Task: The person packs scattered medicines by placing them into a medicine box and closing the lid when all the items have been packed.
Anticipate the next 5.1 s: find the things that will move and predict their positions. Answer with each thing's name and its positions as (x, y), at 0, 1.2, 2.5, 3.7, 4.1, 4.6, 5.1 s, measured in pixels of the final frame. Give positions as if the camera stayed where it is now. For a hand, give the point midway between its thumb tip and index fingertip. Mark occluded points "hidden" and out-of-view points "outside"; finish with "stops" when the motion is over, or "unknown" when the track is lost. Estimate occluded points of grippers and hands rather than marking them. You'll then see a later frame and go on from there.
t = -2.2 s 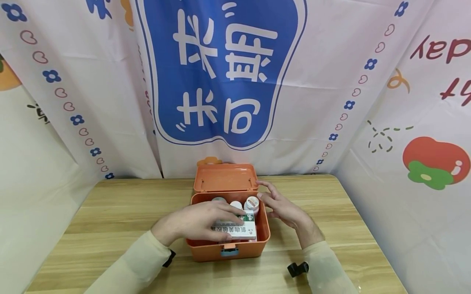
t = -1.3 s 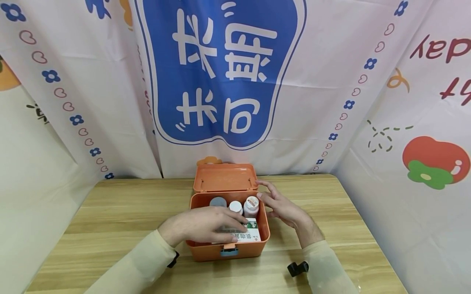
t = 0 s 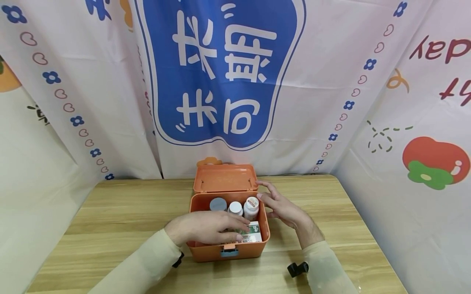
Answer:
left hand: (240, 235) (207, 204) (188, 190) (189, 188) stops

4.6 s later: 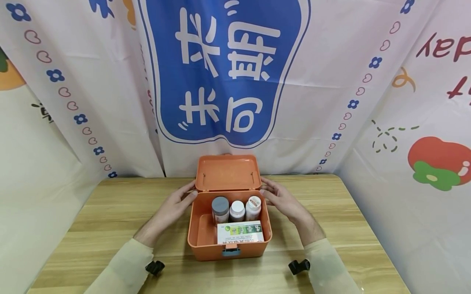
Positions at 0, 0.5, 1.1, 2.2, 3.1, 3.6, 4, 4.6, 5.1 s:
left hand: (192, 186) (192, 184) (191, 183) (190, 180) (185, 175) (183, 173) (182, 175) (184, 178) (185, 182)
right hand: (253, 184) (253, 182) (254, 181) (256, 178) (260, 174) (261, 172) (261, 176) (260, 178) (258, 180)

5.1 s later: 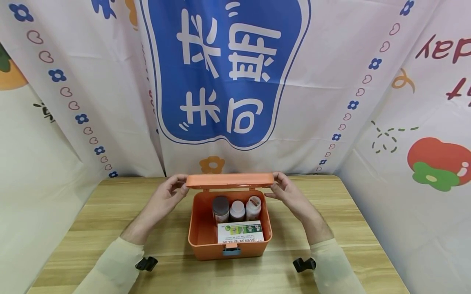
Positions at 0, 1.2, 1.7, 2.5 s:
left hand: (185, 182) (190, 193) (190, 195) (191, 200)
right hand: (259, 181) (255, 191) (254, 195) (254, 197)

